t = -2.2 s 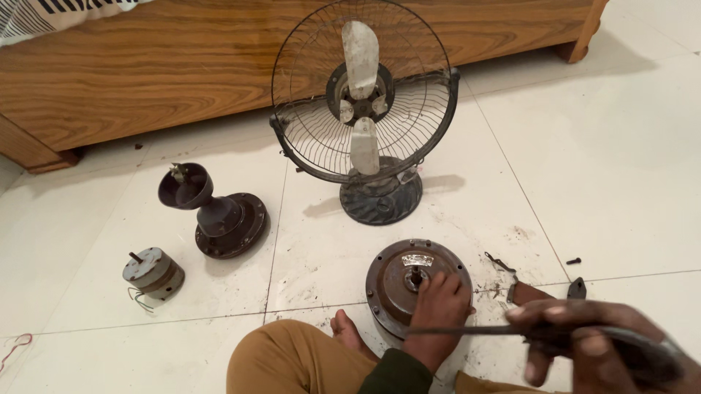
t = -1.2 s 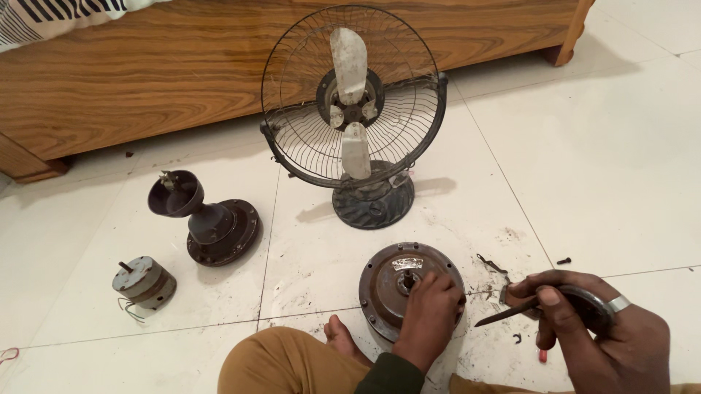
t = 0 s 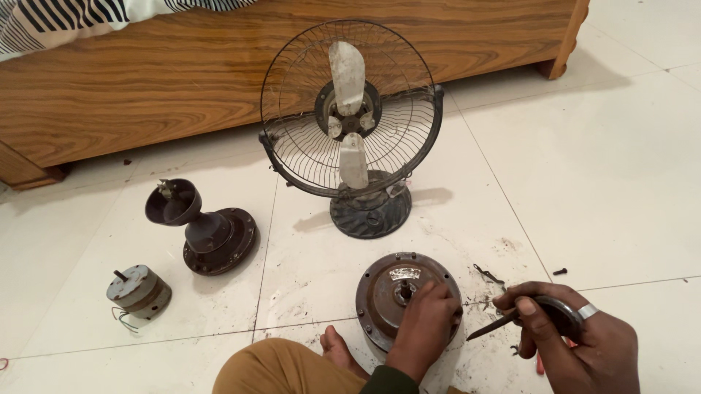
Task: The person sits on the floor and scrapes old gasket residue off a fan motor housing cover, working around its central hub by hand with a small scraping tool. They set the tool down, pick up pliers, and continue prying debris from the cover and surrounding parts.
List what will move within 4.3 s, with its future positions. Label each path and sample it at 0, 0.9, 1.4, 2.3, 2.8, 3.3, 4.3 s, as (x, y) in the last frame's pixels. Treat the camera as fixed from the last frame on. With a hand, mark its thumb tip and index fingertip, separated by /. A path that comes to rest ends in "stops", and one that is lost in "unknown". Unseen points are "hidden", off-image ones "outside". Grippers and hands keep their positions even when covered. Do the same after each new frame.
metal screwdriver with looped handle: (524, 313) (517, 307) (494, 302) (553, 349) (521, 337) (512, 332) (567, 328)
left hand: (456, 318)/(455, 314) (465, 327)/(455, 313) (457, 318)/(458, 308) (442, 291)/(439, 281) (442, 326)/(450, 313) (448, 347)/(449, 315) (404, 306)/(373, 280)
right hand: (524, 297)/(514, 295) (503, 292)/(507, 287) (480, 297)/(485, 295) (565, 343)/(562, 340) (533, 332)/(536, 328) (532, 328)/(521, 329) (597, 332)/(587, 327)

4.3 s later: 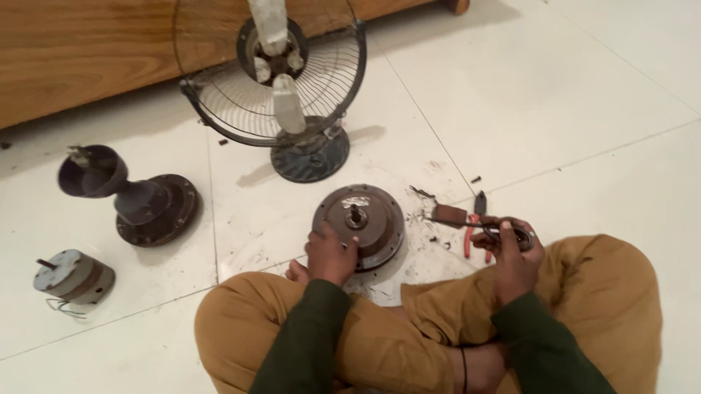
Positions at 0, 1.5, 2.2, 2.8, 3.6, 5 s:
metal screwdriver with looped handle: (486, 227) (441, 248) (428, 222) (429, 196) (447, 221) (438, 213)
left hand: (356, 241)/(325, 225) (390, 248)/(358, 196) (393, 246)/(356, 197) (394, 246)/(358, 197) (414, 230)/(412, 214) (417, 238)/(420, 227)
right hand: (507, 224)/(500, 223) (445, 248)/(443, 246) (405, 209)/(429, 225) (424, 152)/(414, 167) (438, 225)/(436, 224) (429, 201)/(423, 204)

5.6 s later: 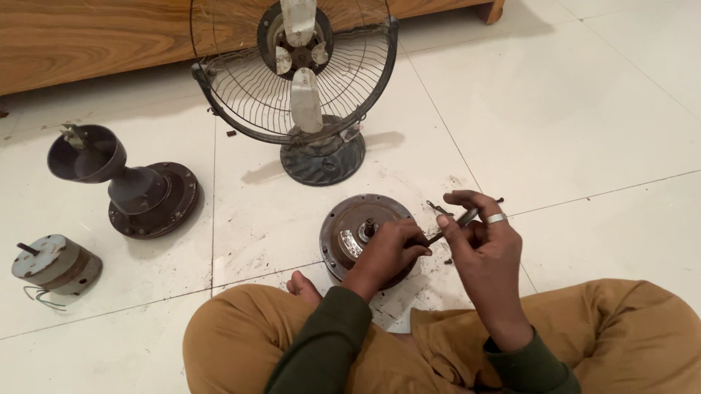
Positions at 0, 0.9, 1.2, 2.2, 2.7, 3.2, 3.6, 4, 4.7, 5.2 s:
left hand: (429, 253)/(424, 247) (412, 248)/(425, 242) (417, 248)/(427, 243) (422, 249)/(428, 239) (425, 252)/(422, 243) (430, 254)/(418, 245) (427, 255)/(424, 242) (419, 247)/(430, 244) stops
right hand: (441, 217)/(449, 197) (452, 214)/(459, 192) (439, 217)/(450, 197) (429, 231)/(445, 212) (434, 223)/(460, 194) (453, 214)/(456, 191) (445, 213)/(441, 208) (442, 215)/(451, 189) (430, 226)/(442, 203) (432, 225)/(442, 198)

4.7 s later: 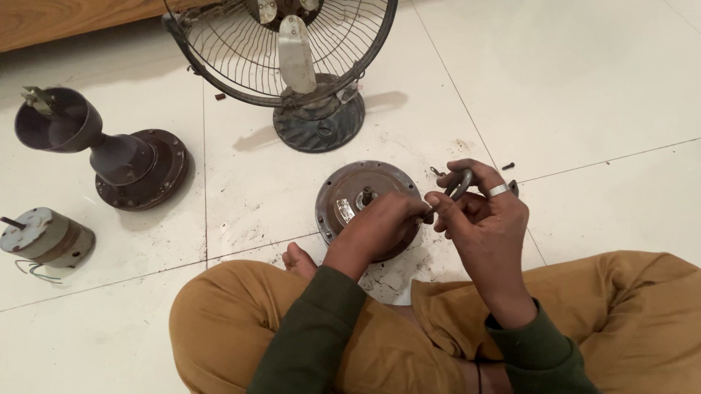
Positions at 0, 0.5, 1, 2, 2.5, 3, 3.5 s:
metal screwdriver with looped handle: (449, 196) (449, 195) (453, 189) (503, 192) (498, 196) (553, 205) (525, 218)
left hand: (415, 219)/(427, 216) (419, 220)/(427, 218) (427, 219)/(429, 211) (409, 228)/(407, 221) (406, 231)/(403, 225) (416, 229)/(403, 222) (414, 227)/(402, 216)
right hand: (433, 194)/(447, 170) (435, 194)/(446, 164) (447, 185)/(469, 145) (517, 169)/(517, 166) (511, 172)/(510, 167) (572, 181)/(573, 179) (550, 189)/(551, 188)

